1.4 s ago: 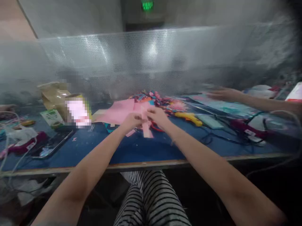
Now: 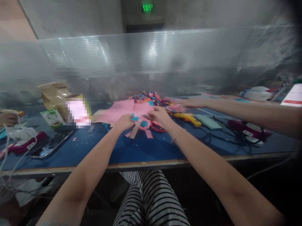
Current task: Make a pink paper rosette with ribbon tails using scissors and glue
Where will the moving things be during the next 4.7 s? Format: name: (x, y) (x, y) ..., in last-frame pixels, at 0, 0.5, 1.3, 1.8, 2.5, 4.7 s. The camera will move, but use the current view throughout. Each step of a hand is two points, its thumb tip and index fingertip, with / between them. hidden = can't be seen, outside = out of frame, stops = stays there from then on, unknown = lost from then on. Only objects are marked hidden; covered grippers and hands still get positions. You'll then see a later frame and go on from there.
red and yellow scissors: (157, 127) (157, 127) (154, 123) (153, 122) (151, 120) (149, 119)
pink paper strip: (145, 118) (139, 116) (136, 114) (135, 111) (130, 105) (130, 105)
left hand: (135, 122)/(133, 121) (139, 112)/(138, 114) (137, 110)/(136, 113) (136, 111)/(134, 112) (134, 106)/(133, 111) (133, 105)/(132, 110)
right hand: (148, 113)/(152, 110) (142, 114)/(144, 115) unknown

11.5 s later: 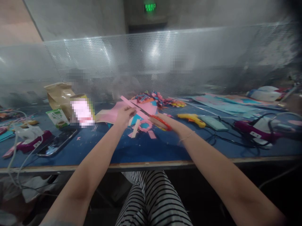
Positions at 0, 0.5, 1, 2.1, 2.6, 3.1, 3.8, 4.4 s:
red and yellow scissors: (155, 119) (155, 120) (155, 120) hidden (161, 125) stops
pink paper strip: (133, 106) (133, 107) (134, 107) (139, 109) (147, 118) (151, 116) (150, 114) (147, 119)
beige paper strip: (135, 128) (135, 128) (135, 128) (135, 128) (135, 128) (135, 131) (137, 119) (141, 123)
left hand: (137, 108)/(134, 109) (138, 109)/(135, 110) (138, 108)/(135, 110) (142, 114)/(139, 116) (148, 121)/(145, 123) (137, 127)/(135, 125) (136, 114)/(135, 115) (142, 118)/(141, 118)

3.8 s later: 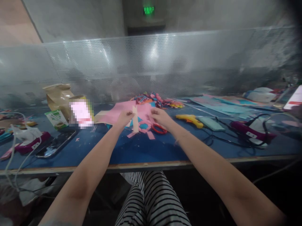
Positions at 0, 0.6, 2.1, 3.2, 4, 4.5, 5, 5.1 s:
yellow glue gun: (190, 119) (190, 119) (190, 119) hidden (188, 118) (190, 116) (178, 106) (167, 116)
pink paper strip: (149, 116) (146, 120) (146, 122) (152, 140) (153, 140) (154, 138) (151, 151) (151, 151)
beige paper strip: (135, 120) (140, 124) (145, 130) (147, 143) (147, 143) (147, 143) (151, 141) (151, 141)
left hand: (135, 115)/(134, 117) (141, 119)/(140, 119) (148, 122)/(145, 121) (153, 137)/(155, 137) (147, 143)/(140, 145) (148, 138)/(142, 141) (141, 160)/(143, 159) (137, 159)/(141, 158)

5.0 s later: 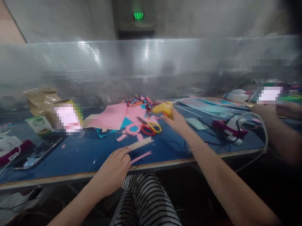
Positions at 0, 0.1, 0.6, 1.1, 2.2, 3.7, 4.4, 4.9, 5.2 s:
yellow glue gun: (164, 109) (153, 119) (144, 132) (144, 132) (158, 126) (146, 133) (160, 128) (168, 122) hidden
left hand: (129, 164)/(131, 163) (126, 163)/(130, 162) (125, 164)/(130, 161) (127, 161)/(131, 159) (127, 161)/(130, 158) (127, 162)/(131, 157) (126, 161)/(131, 154) stops
right hand: (163, 117)/(165, 110) (154, 124)/(158, 118) (149, 136)/(151, 129) (150, 135)/(151, 128) (164, 129)/(165, 124) (153, 135)/(153, 130) (167, 131)/(168, 128) (172, 127)/(175, 121) unknown

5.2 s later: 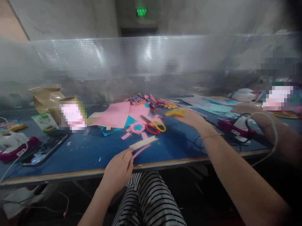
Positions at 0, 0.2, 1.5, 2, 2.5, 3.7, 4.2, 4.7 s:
pink paper strip: (141, 150) (139, 147) (143, 140) (144, 141) (144, 141) (144, 142) (144, 142) (143, 139)
left hand: (132, 159)/(136, 152) (129, 152)/(130, 154) (137, 143)/(134, 145) (136, 144)/(133, 146) (136, 144)/(132, 145) (136, 145)/(132, 147) (135, 145)/(132, 149) (134, 141)/(131, 146)

